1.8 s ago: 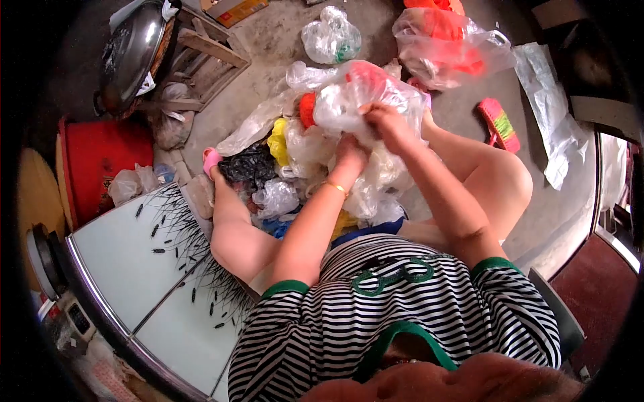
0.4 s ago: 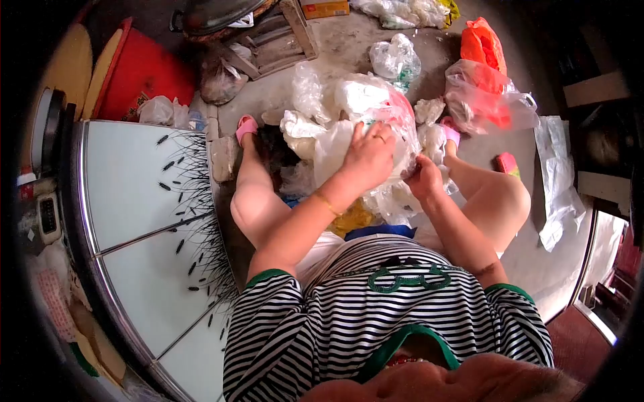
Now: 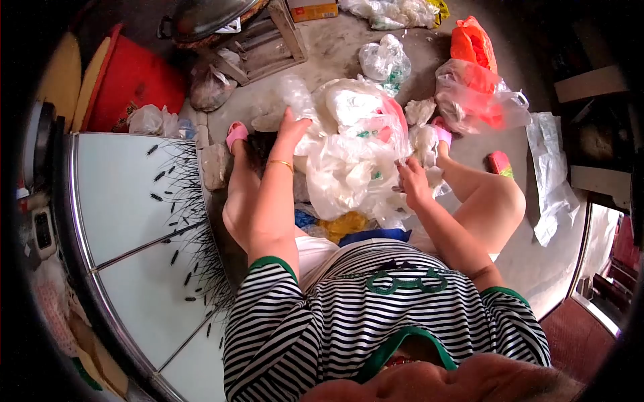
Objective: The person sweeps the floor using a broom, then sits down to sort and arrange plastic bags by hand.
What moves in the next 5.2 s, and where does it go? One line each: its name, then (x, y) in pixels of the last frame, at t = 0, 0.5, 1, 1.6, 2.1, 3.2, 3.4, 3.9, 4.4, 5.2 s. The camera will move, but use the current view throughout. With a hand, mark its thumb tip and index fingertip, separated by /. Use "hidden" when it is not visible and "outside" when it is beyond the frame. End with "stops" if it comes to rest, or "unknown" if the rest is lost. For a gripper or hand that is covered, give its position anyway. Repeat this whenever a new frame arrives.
large translucent bag stuffed with white bags: (354, 146) (363, 131) (366, 135) (363, 137) (366, 145) (387, 158) (396, 150) (382, 144) (371, 151) (349, 157)
left hand: (309, 118)/(294, 104) (384, 159)/(384, 146) (368, 158)/(373, 147) (384, 165)/(384, 146) (396, 165)/(398, 155) (354, 155)/(353, 154) (347, 156)/(354, 156) (336, 172)/(337, 170) (321, 179)/(318, 162) (227, 164)/(220, 146)
right hand: (399, 167)/(397, 163) (392, 166)/(391, 161) (435, 145)/(435, 145) (423, 155)/(420, 151) (408, 165)/(405, 159) (400, 169)/(394, 128) (375, 196)/(360, 163) (356, 186)/(346, 169) (420, 128)/(428, 96) (451, 104)/(449, 106)

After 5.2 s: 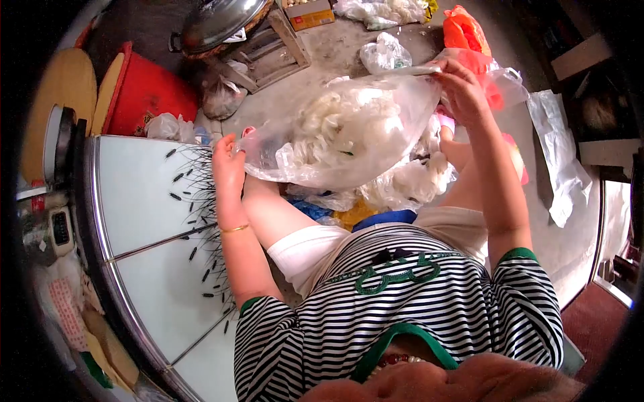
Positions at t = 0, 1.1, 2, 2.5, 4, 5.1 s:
large translucent bag stuffed with white bags: (347, 131) (365, 140) (363, 140) (361, 153) (369, 149) (372, 160)
left hand: (241, 151)/(233, 136) (335, 153)/(315, 112) (353, 165)/(353, 141) (350, 151)/(352, 143) (339, 126)/(345, 129) (344, 144)/(344, 139)
right hand: (431, 73)/(430, 76) (364, 119)/(345, 116) (334, 163)/(326, 157) (365, 128)/(345, 112) (353, 149)/(349, 108) (358, 141)/(341, 132)

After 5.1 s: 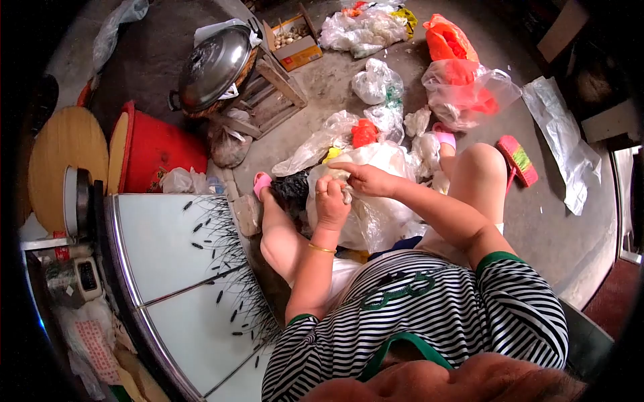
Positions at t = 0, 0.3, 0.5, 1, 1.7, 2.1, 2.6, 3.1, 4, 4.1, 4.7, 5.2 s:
large translucent bag stuffed with white bags: (370, 199) (367, 200) (365, 201) (358, 195) (359, 200) (360, 196) (332, 159) (265, 120) (257, 110) (255, 111) (258, 106) (266, 114)
left hand: (343, 188)/(341, 184) (345, 190)/(343, 183) (328, 190)/(324, 193) (309, 209)/(309, 219) (340, 186)/(341, 184) (355, 183)/(350, 178) (304, 170)/(312, 170) (245, 140)/(248, 136) (258, 93)/(261, 92) (258, 90)/(261, 89) (258, 93)/(256, 91) (263, 107)/(259, 101)
right hand: (354, 183)/(338, 177) (356, 182)/(349, 178) (359, 183)/(354, 179) (395, 161)/(393, 159) (363, 173)/(356, 173) (355, 192)/(346, 187) (362, 167)/(374, 135) (297, 124)/(295, 108) (272, 130)/(262, 116) (273, 132)/(261, 121) (246, 118)/(244, 111) (257, 100)/(259, 97)

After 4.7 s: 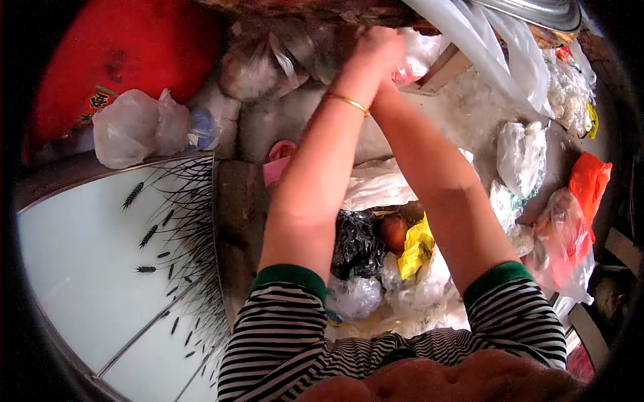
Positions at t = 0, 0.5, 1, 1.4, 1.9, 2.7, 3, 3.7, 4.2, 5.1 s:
large translucent bag stuffed with white bags: (387, 55) (374, 68) (370, 67) (374, 69) (372, 46) stops
long translucent plastic bag: (387, 184) (387, 184) (387, 184) (387, 184) (387, 184) (451, 335) (472, 338) (465, 368) (473, 387) (454, 375)
left hand: (400, 27)/(393, 16) (371, 44)/(368, 27) (366, 46)/(366, 31) (374, 45)/(372, 36) (392, 188)/(383, 143) (405, 390)/(421, 375) (383, 368)/(390, 353) outside/(424, 398) outside outside
right hand: (338, 55)/(342, 36) (382, 34)/(384, 27) (373, 43)/(378, 29) (388, 76)/(393, 43) (409, 99)/(408, 70) (481, 354)/(457, 337) (495, 375)/(502, 363) (502, 377)/(512, 366) (519, 373)/(525, 372) (512, 352)/(516, 353)

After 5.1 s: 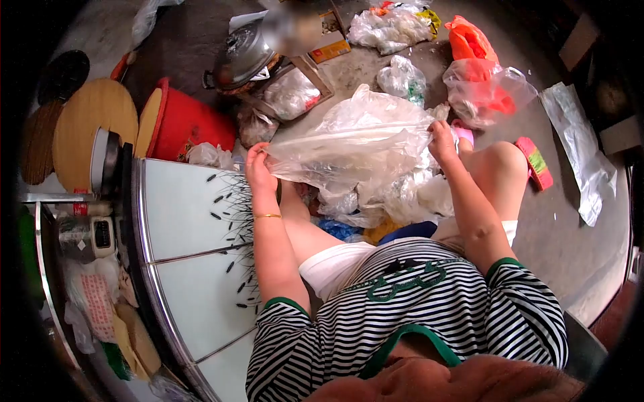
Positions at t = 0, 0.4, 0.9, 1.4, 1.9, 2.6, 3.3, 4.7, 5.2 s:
long translucent plastic bag: (352, 146) (364, 156) (371, 124) (384, 95) (443, 46) (481, 99) (478, 101) hidden hidden
crumpled clear plastic bag: hidden hidden hidden hidden hidden (385, 144) (385, 144) (384, 133) (357, 142)
left hand: (262, 151)/(264, 143) (275, 163)/(276, 160) (283, 157)/(283, 152) (359, 118)/(372, 117) (447, 51)/(450, 44) (499, 130)/(500, 131) (491, 104)/(494, 100) (343, 179)/(341, 171) (351, 161)/(348, 151)
right hand: (435, 135)/(431, 129) (440, 135)/(439, 130) (444, 111)/(443, 106) (386, 142)/(380, 136) (460, 57)/(454, 37) (487, 75)/(486, 78) (480, 91)/(483, 93) (410, 135)/(407, 132) (394, 137)/(389, 131)

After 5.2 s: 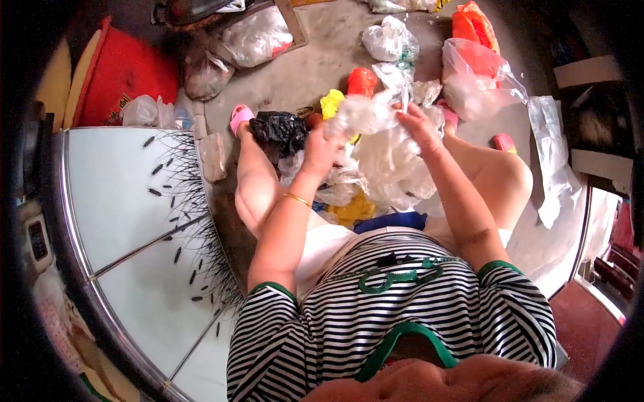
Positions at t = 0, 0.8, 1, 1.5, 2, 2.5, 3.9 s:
crumpled clear plastic bag: (360, 116) (331, 110) (341, 116) (292, 105) (291, 113) (273, 103) (454, 116)
thin clear plastic carrier bag: hidden (395, 121) (389, 130) (381, 115) (387, 115) (391, 111) (376, 136)
left hand: (343, 136)/(339, 121) (312, 127)/(339, 114) (315, 126)/(333, 115) (277, 121)/(291, 106) (268, 124)/(286, 109) (260, 128)/(277, 107) (373, 136)/(345, 107)
right hand: (401, 115)/(395, 107) (425, 118)/(417, 89) (406, 125)/(399, 103) (430, 109)/(427, 111) (430, 102)/(417, 100) (455, 96)/(434, 86) (450, 113)/(432, 102)

